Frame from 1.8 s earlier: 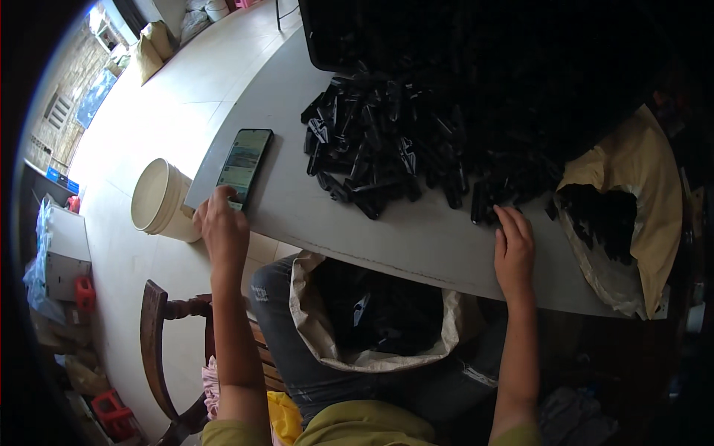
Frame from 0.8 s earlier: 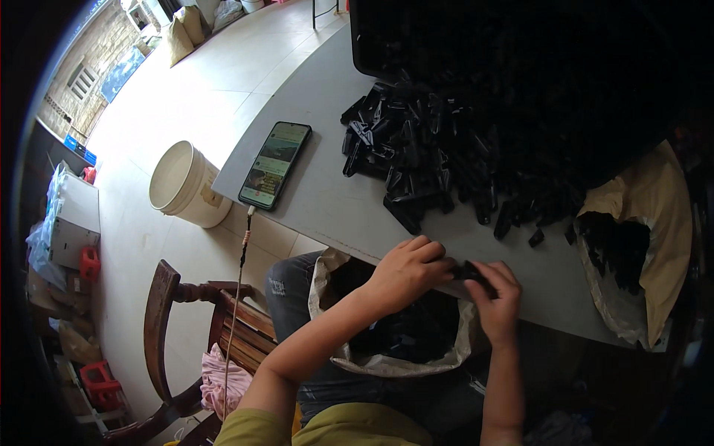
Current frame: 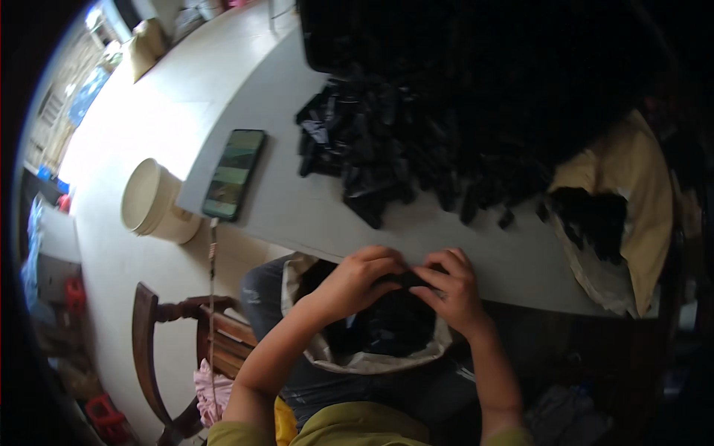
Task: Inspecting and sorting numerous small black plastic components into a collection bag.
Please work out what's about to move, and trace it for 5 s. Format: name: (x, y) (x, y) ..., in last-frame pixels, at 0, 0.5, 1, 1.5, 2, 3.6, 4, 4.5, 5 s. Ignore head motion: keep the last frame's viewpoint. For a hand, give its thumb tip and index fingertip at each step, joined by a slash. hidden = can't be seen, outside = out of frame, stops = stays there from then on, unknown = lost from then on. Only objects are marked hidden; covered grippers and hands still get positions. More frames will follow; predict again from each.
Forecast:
long black plastic clip body: (469, 207) (473, 202) (446, 265) (440, 273) (432, 278) hidden hidden hidden hidden
small black plastic insert: (505, 220) (502, 224) (475, 257) (471, 284) (467, 280) hidden hidden hidden hidden
long black plastic clip body: hidden (365, 211) (365, 211) (365, 211) (365, 211) (412, 264) (405, 263) hidden hidden
small black plastic insert: hidden hidden (486, 200) (486, 200) (486, 200) (447, 270) (432, 269) hidden hidden
long black plastic clip body: hidden hidden hidden hidden hidden (376, 195) (376, 195) (385, 222) (406, 262)
small black plastic insert: hidden hidden hidden hidden hidden hidden (500, 200) (489, 216) (445, 269)
left hand: (395, 288)/(401, 272) (461, 238)/(470, 221) (431, 269)/(439, 252) (427, 279)/(435, 264) (420, 287)/(430, 270) (399, 272)/(406, 255) (401, 270)/(408, 254) (382, 234)/(384, 211) (396, 269)/(400, 252)
right hand: (415, 290)/(416, 268) (502, 230)/(504, 211) (457, 269)/(469, 250) (448, 288)/(455, 271) (442, 284)/(451, 270) (433, 278)/(432, 255) (418, 273)/(420, 251) (491, 223)/(487, 211) (435, 275)/(437, 260)

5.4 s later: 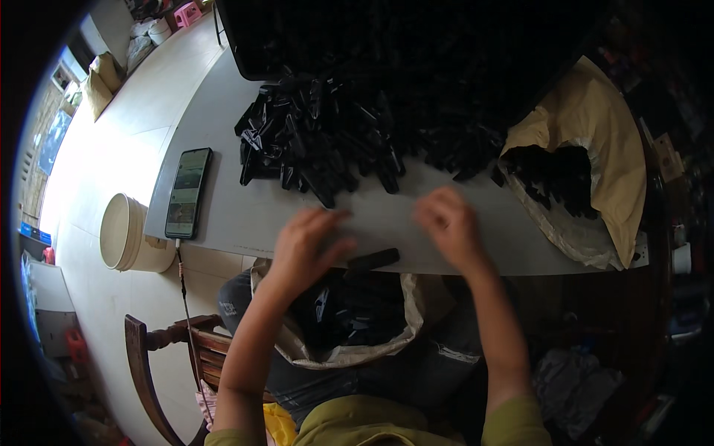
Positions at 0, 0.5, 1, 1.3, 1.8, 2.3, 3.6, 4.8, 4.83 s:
long black plastic clip body: (320, 190) (367, 233) (362, 236) (366, 236) (368, 239) (381, 281) hidden hidden hidden
small black plastic insert: hidden (423, 209) (400, 232) (405, 235) (404, 238) (395, 265) hidden hidden hidden
long black plastic clip body: hidden hidden hidden hidden hidden hidden (427, 199) (382, 267) (382, 267)
left hand: (345, 240)/(343, 217) (358, 238)/(358, 221) (362, 246)/(361, 228) (363, 247)/(363, 229) (362, 247)/(362, 229) (312, 200)/(324, 180) (375, 249)/(380, 232) (359, 257)/(366, 242) (353, 256)/(361, 241)
right hand: (426, 215)/(425, 202) (417, 217)/(417, 199) (385, 244)/(384, 223) (390, 246)/(389, 222) (397, 251)/(393, 229) (475, 189)/(472, 174) (480, 199)/(484, 188) (423, 216)/(422, 203) (433, 200)/(431, 188)

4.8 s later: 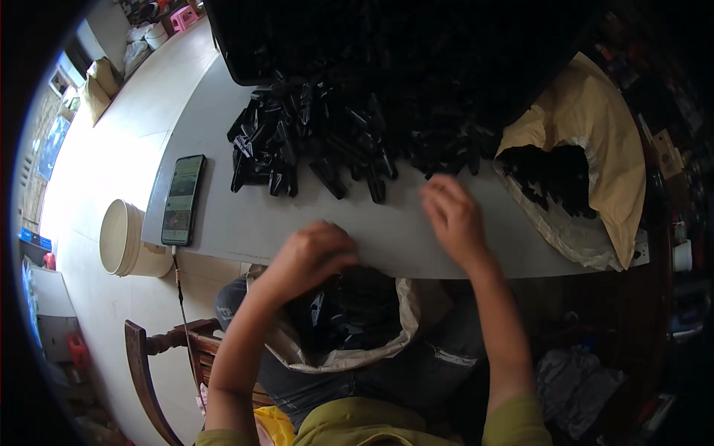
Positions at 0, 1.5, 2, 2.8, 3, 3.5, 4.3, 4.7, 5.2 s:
long black plastic clip body: hidden (315, 187) (342, 235) (385, 252) (383, 251) (383, 253) (375, 258) hidden hidden
handful of small black plastic inserts: hidden (523, 163) (529, 163) (465, 190) (453, 184) stops
small black plastic insert: hidden hidden hidden hidden (425, 208) (431, 232) (404, 264) hidden hidden
long black plastic clip body: hidden hidden (378, 183) (378, 183) (378, 183) (378, 183) (378, 183) (379, 179) (361, 237)
small black plastic insert: hidden hidden hidden hidden hidden hidden hidden (413, 196) (395, 240)
left hand: (345, 261)/(352, 246) (339, 249)/(345, 227) (334, 246)/(334, 232) (376, 263)/(381, 247) (373, 264)/(377, 245) (366, 262)/(369, 244) (368, 267)/(373, 249) (371, 197)/(386, 179) (354, 245)/(357, 227)
right hand: (426, 202)/(423, 190) (414, 217)/(410, 201) (516, 161)/(538, 151) (451, 176)/(470, 157) (424, 218)/(429, 202) (423, 240)/(421, 211) (395, 270)/(391, 244) (425, 204)/(417, 194) (388, 247)/(387, 224)

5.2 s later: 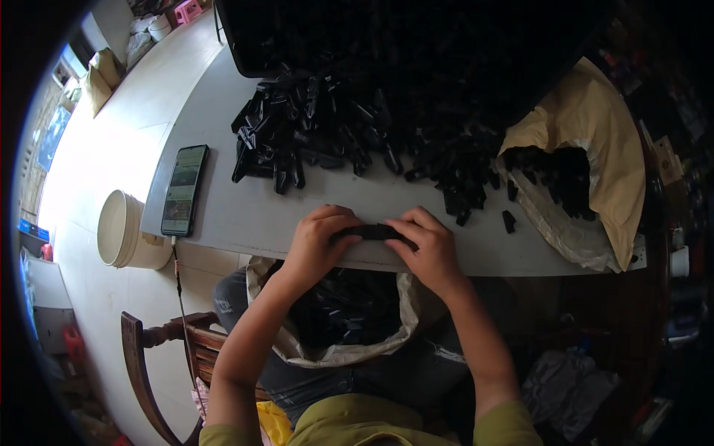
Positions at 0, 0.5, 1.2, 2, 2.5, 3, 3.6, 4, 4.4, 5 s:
long black plastic clip body: (363, 232) (366, 259) (366, 259) (366, 259) hidden hidden hidden hidden hidden hidden
small black plastic insert: (397, 234) (387, 265) (387, 265) (387, 265) hidden hidden hidden hidden hidden hidden
small black plastic insert: (413, 175) (413, 175) (399, 228) (402, 243) hidden hidden hidden hidden hidden hidden
long black plastic clip body: hidden hidden hidden hidden hidden (364, 234) (378, 238) (368, 247) (374, 263) hidden
small black plastic insert: hidden hidden hidden (462, 215) (463, 220) (409, 238) (408, 217) (406, 246) (392, 264) hidden
long black plastic clip body: hidden hidden hidden hidden hidden (283, 180) (283, 180) (283, 180) (283, 180) (341, 202)
left hand: (354, 240)/(358, 222) (350, 234)/(364, 212) (351, 231)/(353, 211) (358, 250)/(362, 233) (307, 188)/(314, 179) (349, 245)/(357, 224) (365, 238)/(362, 225) (351, 258)/(354, 240) (345, 261)/(348, 243) (330, 217)/(336, 196)
right hand: (389, 243)/(388, 220) (402, 210)/(397, 188) (390, 231)/(391, 214) (388, 253)/(390, 234) (456, 221)/(469, 209) (411, 245)/(412, 225) (402, 226)/(409, 209) (393, 256)/(393, 236) (399, 238)/(404, 219) (427, 203)/(427, 191)

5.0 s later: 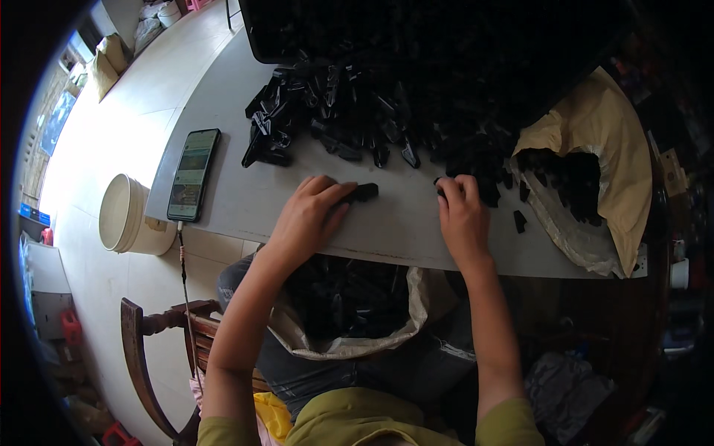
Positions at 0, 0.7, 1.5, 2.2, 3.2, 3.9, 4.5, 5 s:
long black plastic clip body: (357, 193) (368, 228) hidden hidden hidden hidden hidden hidden
small black plastic insert: (442, 187) (399, 233) hidden hidden hidden hidden hidden hidden
long black plastic clip body: (273, 158) (273, 158) (336, 215) (374, 232) hidden hidden hidden hidden
small black plastic insert: hidden (441, 186) (430, 221) (405, 229) hidden hidden hidden hidden
long black plastic clip body: hidden hidden (249, 170) (249, 170) (243, 170) (365, 233) (378, 232) (377, 246)
left hand: (344, 208)/(351, 186) (366, 236)/(370, 219) (328, 230)/(328, 208) (362, 240)/(367, 222) (259, 185)/(248, 165) (364, 241)/(369, 223) (363, 238)/(372, 221) (348, 193)/(358, 173)
right hand: (440, 199)/(441, 186) (393, 244)/(391, 223) (425, 222)/(428, 205) (399, 243)/(404, 220) (460, 235)/(471, 218) (385, 239)/(386, 218) (395, 250)/(395, 225) (442, 195)/(455, 189)

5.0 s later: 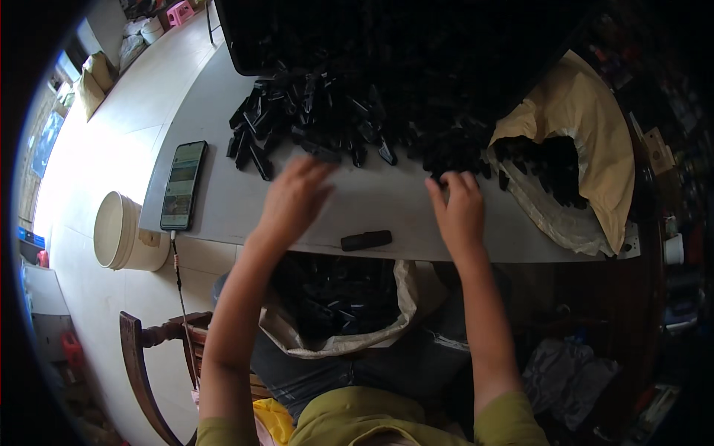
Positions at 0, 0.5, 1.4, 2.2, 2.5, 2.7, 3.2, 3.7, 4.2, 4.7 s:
long black plastic clip body: (320, 151) (354, 199) (361, 212) hidden hidden hidden hidden hidden hidden hidden
small black plastic insert: (440, 178) (407, 194) (393, 220) hidden hidden hidden hidden hidden hidden hidden
long black plastic clip body: (261, 162) (261, 162) (261, 162) (254, 166) (287, 169) (346, 214) (352, 225) (362, 244) stops
small black plastic insert: hidden hidden hidden (443, 183) (417, 222) (397, 215) (381, 231) (383, 240) stops
long black plastic clip body: hidden hidden hidden hidden hidden (356, 153) (356, 153) (356, 143) (359, 159) (356, 207)
small black plastic insert: hidden hidden hidden hidden (460, 191) (460, 191) (460, 191) (446, 203) (422, 221) (401, 210)
left hand: (331, 194)/(340, 175) (345, 202)/(347, 184) (355, 223)/(359, 206) (267, 175)/(256, 169) (289, 186)/(281, 177) (341, 219)/(340, 204) (352, 235)/(355, 217) (357, 175)/(360, 161) (354, 169)/(349, 157) (358, 216)/(361, 199)
right hand: (422, 190)/(434, 184) (397, 206)/(399, 178) (400, 230)/(398, 212) (442, 194)/(445, 178) (403, 224)/(416, 213) (385, 225)/(391, 208) (370, 241)/(371, 218) (449, 212)/(446, 197) (417, 225)/(428, 215) (392, 220)/(394, 203)

